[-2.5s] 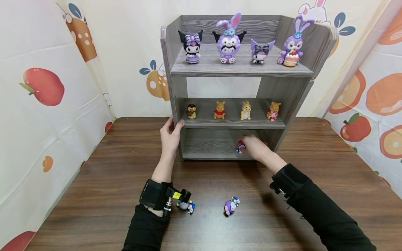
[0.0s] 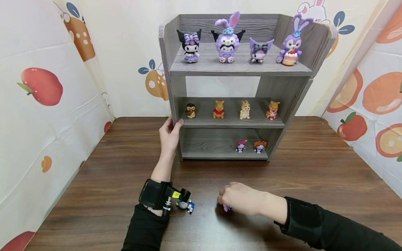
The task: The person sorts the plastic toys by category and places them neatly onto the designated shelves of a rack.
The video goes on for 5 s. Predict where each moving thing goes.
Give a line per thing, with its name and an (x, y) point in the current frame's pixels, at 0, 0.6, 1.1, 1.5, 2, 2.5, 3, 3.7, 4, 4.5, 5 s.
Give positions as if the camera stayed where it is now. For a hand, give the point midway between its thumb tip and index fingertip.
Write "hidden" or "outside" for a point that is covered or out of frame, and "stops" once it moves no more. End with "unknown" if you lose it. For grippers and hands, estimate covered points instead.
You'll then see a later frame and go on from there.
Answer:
small purple-hatted figurine: (227, 207) (230, 191) (236, 192) (237, 193) (238, 194) (232, 184) (221, 161) (217, 146) stops
right hand: (227, 210) (227, 198) (235, 196) (236, 197) (237, 198) (230, 186) (219, 162) (216, 146) (215, 145) (216, 145) (226, 141)

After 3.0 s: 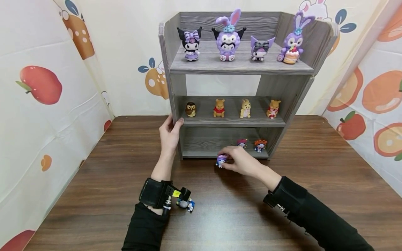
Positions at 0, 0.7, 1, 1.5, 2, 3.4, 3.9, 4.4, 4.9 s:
small purple-hatted figurine: (221, 160) (218, 145) stops
left hand: (179, 114) (178, 114) (179, 114) (179, 114) (178, 114) (179, 114) (179, 114) (179, 115) (175, 127)
right hand: (220, 161) (216, 145) (215, 144) (216, 144) (227, 140) (293, 110) (289, 112) stops

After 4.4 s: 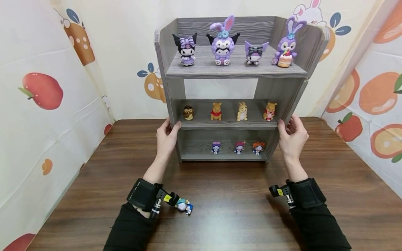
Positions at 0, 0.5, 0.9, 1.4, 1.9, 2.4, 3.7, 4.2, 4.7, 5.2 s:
small blue-green figurine: (184, 206) (184, 206) (184, 206) (184, 206) (184, 203) (184, 196) (197, 148) (196, 146) (196, 148) hidden
left hand: (176, 119) (172, 130) (180, 177) (183, 204) (185, 203) (186, 195) (194, 151) stops

